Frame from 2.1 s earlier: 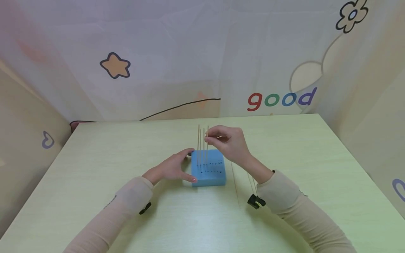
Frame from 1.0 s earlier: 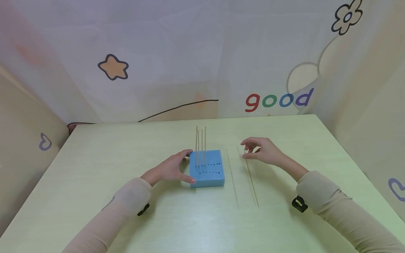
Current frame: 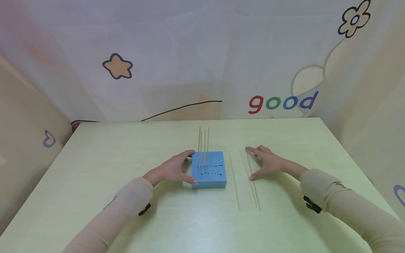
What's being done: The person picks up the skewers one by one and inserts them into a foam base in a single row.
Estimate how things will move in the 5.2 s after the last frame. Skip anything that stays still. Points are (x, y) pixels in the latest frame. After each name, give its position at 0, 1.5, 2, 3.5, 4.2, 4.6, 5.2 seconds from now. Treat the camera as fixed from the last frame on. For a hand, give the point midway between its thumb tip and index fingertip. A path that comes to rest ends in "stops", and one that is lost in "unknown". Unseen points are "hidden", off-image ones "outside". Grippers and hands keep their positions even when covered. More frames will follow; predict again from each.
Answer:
thin wooden skewer: (253, 180) (257, 176) (260, 153) (247, 135) (231, 133) (220, 138) (214, 143)
right hand: (247, 160) (257, 143) (263, 128) (245, 129) (227, 133) (218, 137) (214, 141)

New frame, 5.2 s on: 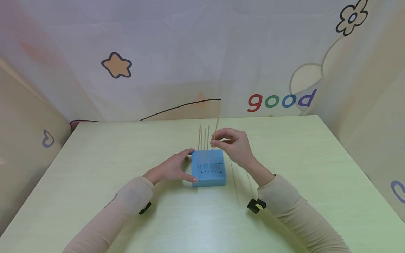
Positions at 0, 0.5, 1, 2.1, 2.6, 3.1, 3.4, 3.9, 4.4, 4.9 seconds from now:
thin wooden skewer: (249, 177) (249, 177) (249, 177) (249, 177) (249, 177) (249, 177) (247, 175) (250, 174) (252, 170) (251, 165)
right hand: (213, 139) (211, 142) (211, 144) (240, 144) (243, 152) (240, 157) (240, 157) (242, 153) (246, 145) (247, 134)

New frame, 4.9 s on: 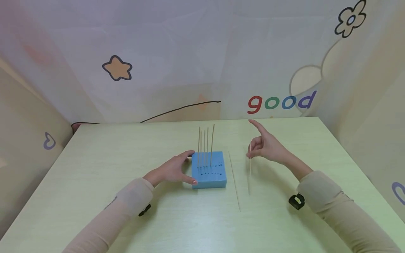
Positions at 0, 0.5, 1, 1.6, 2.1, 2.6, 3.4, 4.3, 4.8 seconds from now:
thin wooden skewer: (250, 167) (252, 135) (242, 139) (228, 136) (220, 140) (219, 140) (216, 144) stops
right hand: (247, 136) (246, 139) (239, 136) (223, 138) (217, 141) (216, 142) (215, 146) (233, 153) (230, 159)

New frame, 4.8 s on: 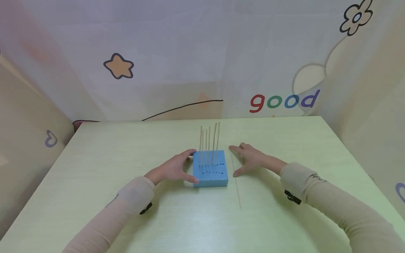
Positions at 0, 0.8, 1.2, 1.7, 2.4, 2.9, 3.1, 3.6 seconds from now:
thin wooden skewer: (235, 179) (240, 174) (243, 168) (244, 148) (244, 134) (234, 135) (230, 137) (223, 143)
right hand: (231, 159) (237, 145) (243, 136) (246, 126) (244, 125) (234, 128) (229, 131) (222, 137)

